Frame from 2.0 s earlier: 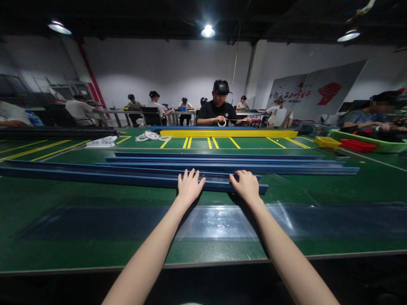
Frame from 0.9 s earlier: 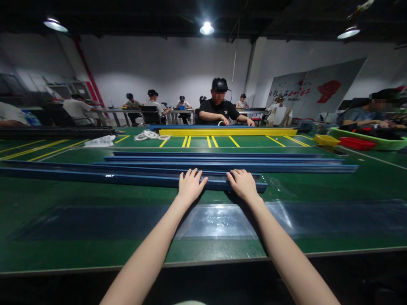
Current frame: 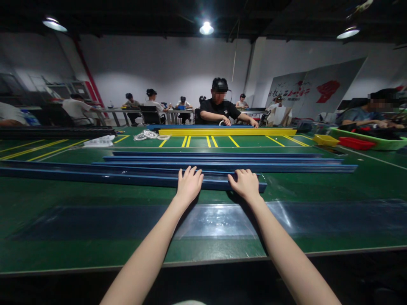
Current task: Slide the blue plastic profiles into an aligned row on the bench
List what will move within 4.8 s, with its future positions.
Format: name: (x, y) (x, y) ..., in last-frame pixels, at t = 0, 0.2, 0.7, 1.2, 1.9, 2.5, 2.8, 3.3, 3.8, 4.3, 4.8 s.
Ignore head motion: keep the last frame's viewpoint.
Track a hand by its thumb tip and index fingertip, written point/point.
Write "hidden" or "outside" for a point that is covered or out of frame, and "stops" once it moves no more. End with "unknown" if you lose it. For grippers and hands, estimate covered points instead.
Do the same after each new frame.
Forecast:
left hand: (202, 176)/(202, 171) (208, 180)/(207, 173) (199, 177)/(199, 174) (202, 175)/(201, 171) (196, 176)/(198, 175) (209, 179)/(208, 175) (207, 179)/(207, 176) (194, 173)/(193, 179) (211, 180)/(213, 177) (207, 177)/(206, 179) (202, 173)/(201, 176)
right hand: (230, 175)/(236, 176) (227, 176)/(233, 176) (232, 172)/(234, 175) (230, 174)/(237, 176) (235, 172)/(238, 176) (237, 174)/(239, 176) (236, 173)/(237, 175) (238, 173)/(239, 175) stops

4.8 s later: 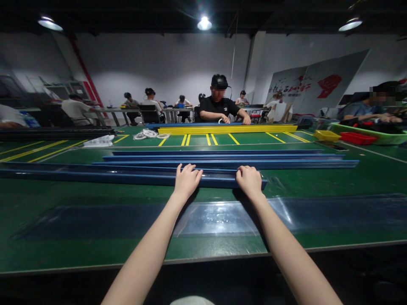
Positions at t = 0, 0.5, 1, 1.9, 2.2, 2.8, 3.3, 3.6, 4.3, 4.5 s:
long blue plastic profile in clear film: (142, 176) (143, 177) (142, 176) (143, 176) (143, 176) (146, 176) (147, 177) stops
left hand: (202, 171)/(201, 174) (208, 174)/(207, 178) (200, 169)/(199, 173) (200, 169)/(198, 175) (201, 169)/(199, 175) (210, 176)/(209, 177) (215, 175)/(213, 176) (235, 177)/(230, 177) (236, 185)/(235, 177) (232, 182)/(230, 177)
right hand: (240, 171)/(239, 172) (240, 171)/(239, 172) (240, 171)/(239, 172) (239, 171)/(238, 172) (239, 171)/(238, 172) (237, 172)/(236, 173) (257, 158)/(253, 159) (256, 165)/(256, 163) (259, 169)/(264, 175) (258, 171)/(264, 178)

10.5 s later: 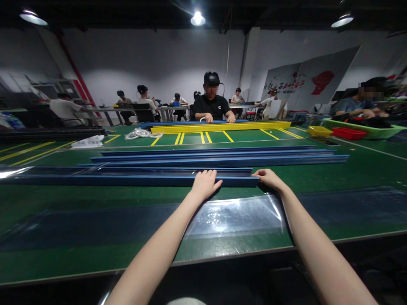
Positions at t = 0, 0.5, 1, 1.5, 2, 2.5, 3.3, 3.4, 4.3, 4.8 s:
right hand: (251, 176)/(254, 180) (250, 176)/(253, 180) (250, 175)/(253, 180) (250, 175)/(253, 179) (250, 176)/(253, 180) (250, 176)/(252, 179) (251, 178)/(251, 179) (252, 178)/(251, 179) (257, 163)/(257, 174) (252, 164)/(253, 175)

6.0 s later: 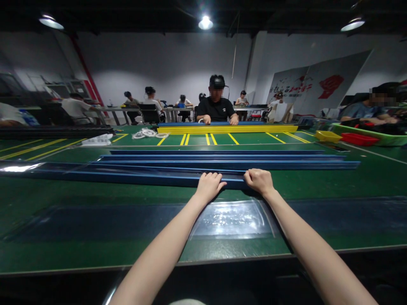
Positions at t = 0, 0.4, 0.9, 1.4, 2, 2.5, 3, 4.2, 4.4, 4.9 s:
long blue plastic profile in clear film: (142, 175) (145, 175) (149, 176) (150, 176) (153, 177) stops
right hand: (246, 172)/(249, 179) (255, 172)/(258, 180) (263, 171)/(267, 179) (249, 171)/(253, 179) (259, 171)/(262, 180) (262, 171)/(264, 179) (262, 171)/(263, 179) (262, 171)/(263, 179) (260, 171)/(263, 179) (242, 172)/(245, 180)

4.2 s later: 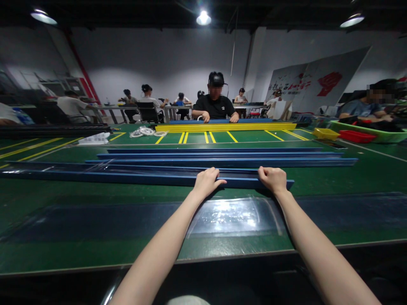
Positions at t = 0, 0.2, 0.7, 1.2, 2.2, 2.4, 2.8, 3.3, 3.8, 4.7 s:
long blue plastic profile in clear film: (153, 175) (154, 175) (154, 176) (155, 176) (164, 179) (164, 179) (164, 178) (170, 179) stops
right hand: (261, 168)/(262, 176) (259, 169)/(261, 177) (241, 170)/(243, 177) (242, 170)/(245, 178) (253, 170)/(257, 179) (247, 170)/(250, 178) (251, 170)/(254, 179) (258, 170)/(262, 180) (258, 170)/(261, 180) (255, 171)/(259, 179)

